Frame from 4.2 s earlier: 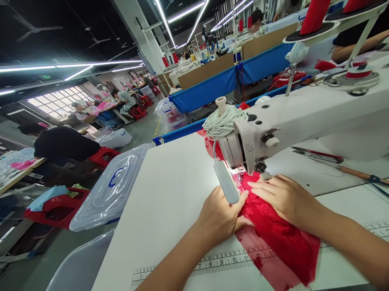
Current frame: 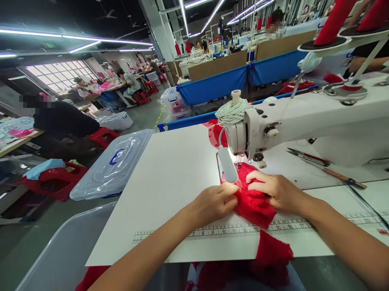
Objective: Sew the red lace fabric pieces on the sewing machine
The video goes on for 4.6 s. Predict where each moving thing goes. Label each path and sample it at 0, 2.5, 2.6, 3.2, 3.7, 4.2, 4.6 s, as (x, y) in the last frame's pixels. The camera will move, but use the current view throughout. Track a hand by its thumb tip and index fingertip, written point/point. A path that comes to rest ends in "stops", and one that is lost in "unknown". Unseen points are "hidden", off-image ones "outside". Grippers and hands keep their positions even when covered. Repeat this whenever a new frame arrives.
red lace fabric: (252, 198) (270, 165) (270, 166) (269, 167) (256, 200) (256, 202) (257, 204)
left hand: (231, 196)/(235, 202) (236, 175)/(235, 176) (237, 175)/(236, 175) unknown
right hand: (260, 192)/(252, 197) (276, 162)/(291, 173) (276, 162)/(291, 174) (269, 164)/(274, 171) (262, 183)/(259, 193) (260, 179)/(261, 190) (264, 180)/(262, 190)

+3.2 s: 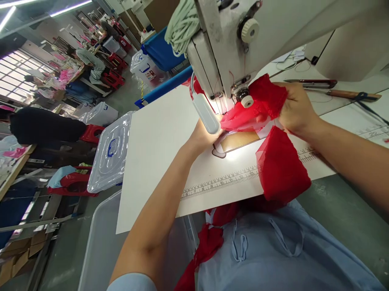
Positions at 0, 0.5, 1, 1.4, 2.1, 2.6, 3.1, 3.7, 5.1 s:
red lace fabric: (257, 105) (247, 148) (248, 150) (248, 151) (247, 151) (245, 148) stops
right hand: (257, 100)/(263, 108) (251, 128)/(250, 140) (249, 124)/(252, 136) (254, 125)/(253, 136) (253, 126)/(249, 136) (255, 125)/(250, 135) (254, 126)/(247, 137) (259, 126)/(247, 136) (256, 126)/(249, 136)

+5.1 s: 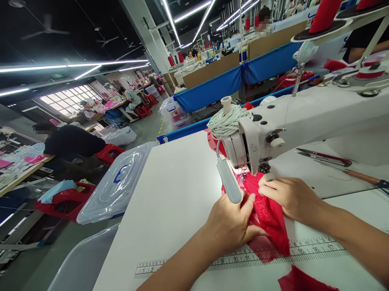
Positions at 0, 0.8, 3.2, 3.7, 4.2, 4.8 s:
red lace fabric: (266, 217) (264, 214) (268, 179) (268, 177) (267, 190) (266, 208)
right hand: (277, 191)/(269, 201) (273, 190)/(271, 199) (283, 166)/(278, 175) (286, 164)/(281, 175) (281, 179)/(267, 173) (267, 190)/(268, 201)

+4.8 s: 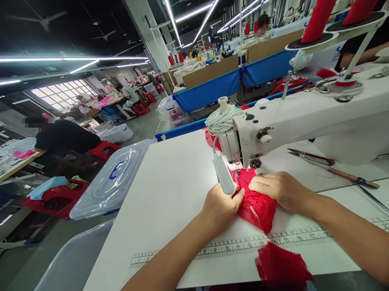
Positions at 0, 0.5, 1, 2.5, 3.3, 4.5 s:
left hand: (238, 195)/(241, 196) (263, 232)/(243, 194) (262, 226)/(244, 193) (259, 222)/(242, 187) (260, 222)/(242, 188) (260, 222)/(245, 191)

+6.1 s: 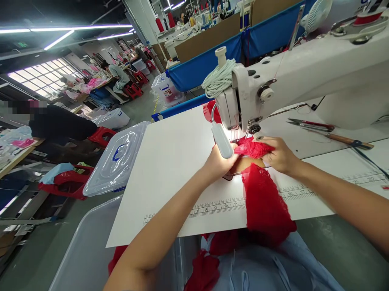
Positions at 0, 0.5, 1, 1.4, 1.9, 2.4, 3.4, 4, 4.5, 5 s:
red lace fabric: (252, 150) (253, 143) (253, 145) (253, 150) (249, 161) (250, 164) stops
right hand: (256, 151)/(256, 155) (276, 134)/(270, 134) (268, 136)/(268, 134) (262, 148)/(260, 141) (269, 156)/(258, 165) (257, 152)/(259, 161) unknown

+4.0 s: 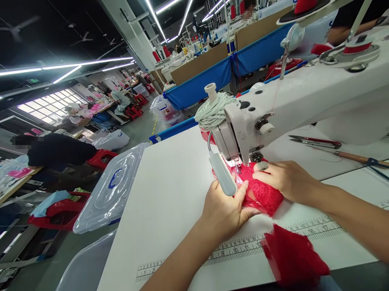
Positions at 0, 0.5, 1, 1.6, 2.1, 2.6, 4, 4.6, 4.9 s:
red lace fabric: (259, 192) (257, 194) (257, 192) (255, 187) (252, 184) (251, 180) (250, 180) (253, 184) (255, 186)
left hand: (259, 209)/(244, 182) (269, 222)/(244, 184) (268, 221)/(244, 183) (258, 205)/(246, 184) (236, 191)/(246, 196) (242, 191)/(238, 193) (249, 187)/(242, 192) (237, 189)/(243, 196) (254, 205)/(245, 193)
right hand: (266, 174)/(266, 184) (270, 179)/(270, 189) (270, 177)/(270, 187) (271, 188)/(261, 186) (266, 191)/(255, 195) (255, 183)/(259, 194) (257, 182)/(250, 177) (263, 190)/(256, 189) (265, 188)/(261, 194)

